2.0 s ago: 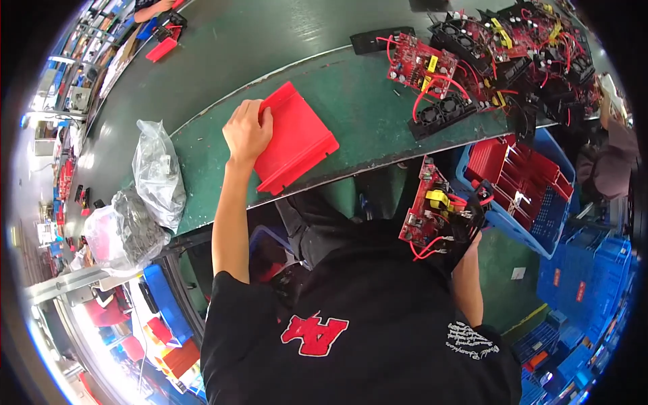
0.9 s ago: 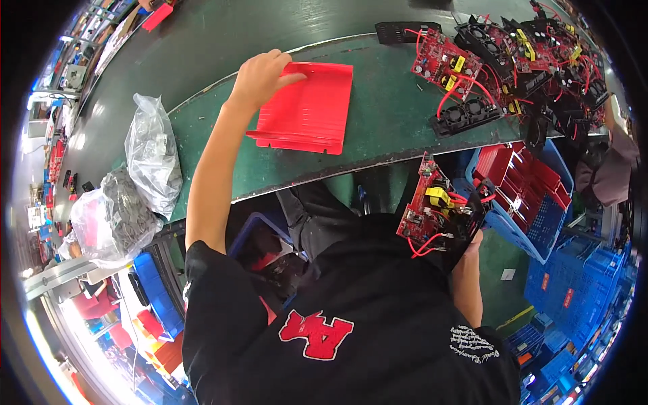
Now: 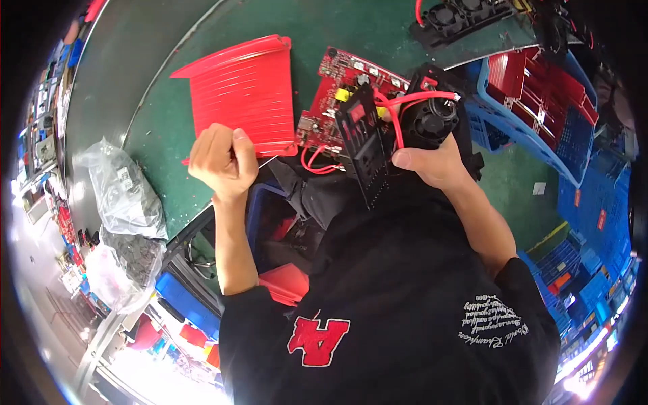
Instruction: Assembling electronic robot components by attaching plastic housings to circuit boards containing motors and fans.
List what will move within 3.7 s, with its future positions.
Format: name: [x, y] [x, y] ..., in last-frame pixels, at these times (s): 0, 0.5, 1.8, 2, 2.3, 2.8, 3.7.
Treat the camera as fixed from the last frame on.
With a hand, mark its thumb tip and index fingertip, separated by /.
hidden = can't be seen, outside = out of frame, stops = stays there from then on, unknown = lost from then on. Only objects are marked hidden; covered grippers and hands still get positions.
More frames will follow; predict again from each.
red circuit board with fan and black panels: [354, 111] [357, 112] [344, 37] [343, 40] [344, 36] [313, 81] [316, 81]
left hand: [240, 129]/[235, 150] [236, 138]/[233, 152] [240, 155]/[239, 167] [239, 156]/[238, 170] [241, 157]/[239, 171] [294, 158]/[266, 140] [230, 125]/[204, 117]
right hand: [394, 161]/[386, 106] [388, 163]/[386, 111] [383, 156]/[355, 94] [384, 153]/[355, 91] [381, 148]/[354, 98] [346, 106]/[344, 83] [347, 85]/[346, 73]

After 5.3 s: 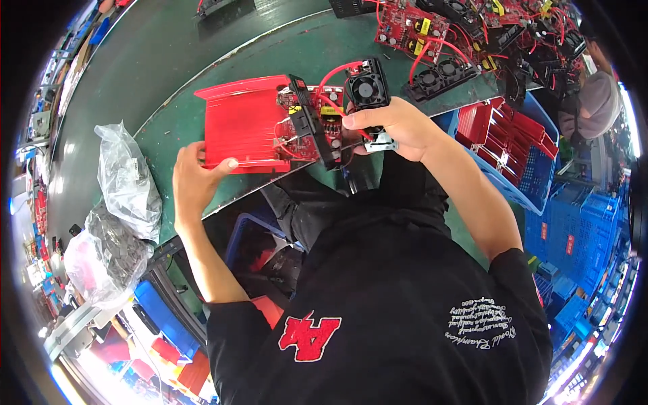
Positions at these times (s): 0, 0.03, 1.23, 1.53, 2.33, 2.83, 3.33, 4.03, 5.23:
red ribbed housing: [246, 126] [246, 126] [240, 123] [255, 88] outside stops
red circuit board with fan and black panels: [322, 119] [318, 121] [225, 118] [244, 73] outside stops
red circuit board with fan and black panels: [218, 5] [218, 5] [218, 5] [218, 5] [188, 29] [259, 112] [286, 103] [320, 110] [349, 131]
left hand: [246, 160]/[206, 142] [244, 161]/[206, 145] [253, 129]/[219, 134] [247, 108]/[242, 106] [174, 55]/[170, 45] [232, 159]/[220, 136] [298, 147]/[286, 121] [266, 73]/[261, 61] [370, 163]/[343, 129]
right hand: [347, 123]/[343, 115] [345, 122]/[340, 115] [283, 143]/[282, 150] [286, 75]/[285, 82] outside [276, 66]/[286, 73] [319, 162]/[340, 107] [367, 135]/[358, 132] [402, 203]/[413, 138]

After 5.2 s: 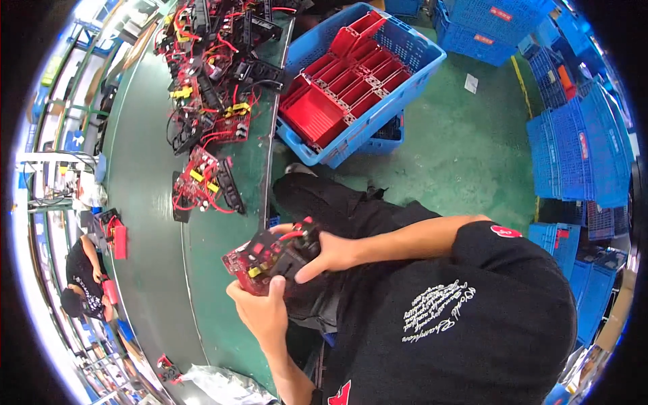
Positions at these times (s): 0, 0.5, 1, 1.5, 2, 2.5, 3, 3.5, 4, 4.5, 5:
red circuit board with fan and black panels: [265, 261] [421, 94] [433, 120] [407, 167] [266, 279] [245, 281] [259, 280] [261, 288] [237, 292] [228, 293] [220, 290]
red ribbed housing: [314, 114] [311, 115] [340, 99] [265, 247] [228, 302] [229, 298] [227, 302] [230, 306] [237, 310] stops
left hand: [275, 277]/[249, 279] [298, 119]/[287, 122] [323, 107]/[323, 117] [280, 284]/[272, 278] [242, 314]/[254, 310] [259, 317]/[251, 316] [257, 322]/[248, 328] [259, 320]/[242, 332] [246, 312]/[243, 312] [249, 318]/[240, 308] [246, 316]/[238, 308]
right hand: [303, 281]/[272, 235] [459, 96]/[424, 85] [466, 107]/[440, 98] [417, 150]/[407, 164] [318, 218]/[272, 219] [294, 227]/[261, 225] [300, 230]/[272, 221] [307, 239]/[278, 223] [292, 266]/[265, 228] [286, 271]/[260, 241] [287, 276]/[250, 244]

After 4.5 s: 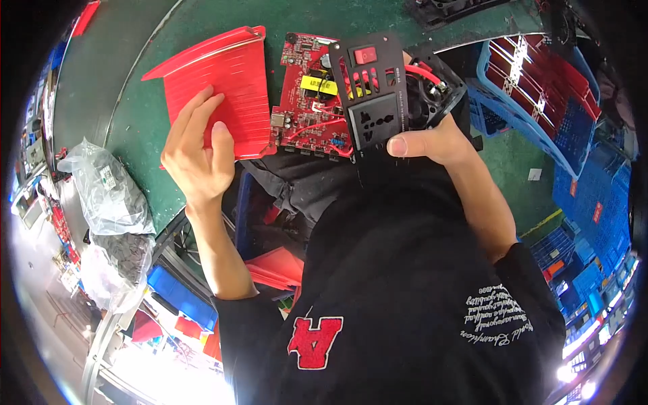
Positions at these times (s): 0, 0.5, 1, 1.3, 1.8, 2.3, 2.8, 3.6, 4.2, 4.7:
red circuit board with fan and black panels: [324, 96] [315, 96] [309, 81] [319, 43] [323, 44] [299, 78] [248, 87] [266, 75] [222, 95] hidden
red ribbed housing: [218, 99] [212, 96] [208, 106] [210, 113] [203, 113] [209, 113] [192, 110] [170, 124] [150, 145] hidden
left hand: [220, 123]/[221, 96] [220, 118]/[217, 94] [224, 128]/[217, 100] [225, 140]/[217, 109] [224, 146]/[212, 117] [186, 137]/[166, 124] [188, 125]/[172, 119] [276, 130]/[256, 130] [172, 134]/[167, 133] [197, 139]/[195, 144]
right hand: [394, 144]/[375, 54] [382, 148]/[363, 42] [377, 141]/[335, 40] [376, 153]/[337, 49] [377, 145]/[348, 31] [340, 126]/[344, 44] [251, 79]/[264, 70] [303, 31]/[291, 48] [240, 57]/[236, 65] [322, 49]/outside

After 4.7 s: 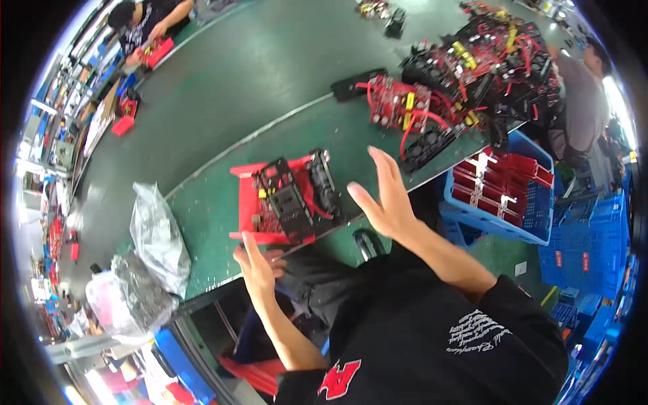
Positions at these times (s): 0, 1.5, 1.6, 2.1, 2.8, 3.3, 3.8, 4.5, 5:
red ribbed housing: hidden [549, 173] [549, 173] [549, 173] [543, 178] [537, 189] [550, 223] [399, 193] [351, 177]
red ribbed housing: hidden [523, 162] [523, 162] [523, 162] [523, 162] [523, 165] [519, 179] stops
left hand: [256, 233]/[246, 238] [282, 173]/[276, 164] [290, 185]/[282, 174] [345, 213]/[340, 206] [319, 213]/[314, 221] [350, 218]/[346, 220] [373, 232]/[370, 234] [340, 187]/[351, 181] [341, 203]/[338, 184]
right hand: [355, 188]/[368, 157] [464, 183]/[444, 162] [467, 189]/[442, 168] [441, 171]/[447, 150] [537, 175]/[530, 181] [535, 195]/[529, 195] [542, 239]/[534, 243] [436, 216]/[428, 207] [398, 201]/[388, 191]

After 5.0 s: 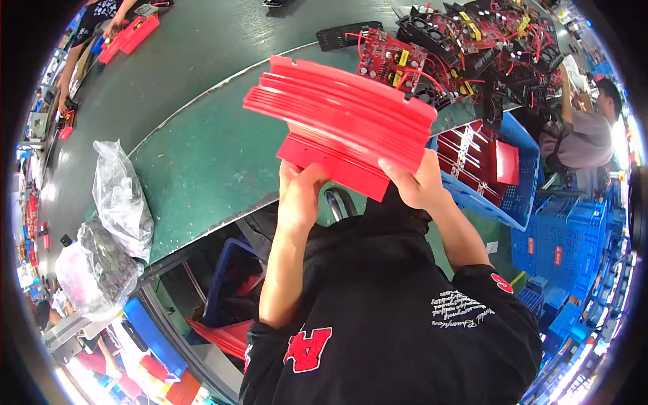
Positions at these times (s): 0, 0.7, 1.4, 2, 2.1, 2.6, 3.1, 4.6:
red ribbed housing: [339, 127] [266, 132] [237, 156] [222, 149] stops
red circuit board with fan and black panels: outside outside outside [325, 62] [335, 62] [340, 107] [349, 129] [374, 185]
left hand: [323, 156]/[322, 136] [295, 181]/[263, 180] [258, 190]/[234, 198] [276, 119]/[278, 102] [286, 130]/[281, 94] [270, 194]/[292, 186] [336, 157]/[322, 133] [251, 129]/[255, 135]
right hand: [386, 161]/[377, 149] [304, 88]/[302, 101] outside outside/[439, 4] [464, 26]/[440, 15] [454, 99]/[426, 56] [396, 151]/[383, 145] [416, 211]/[402, 184]

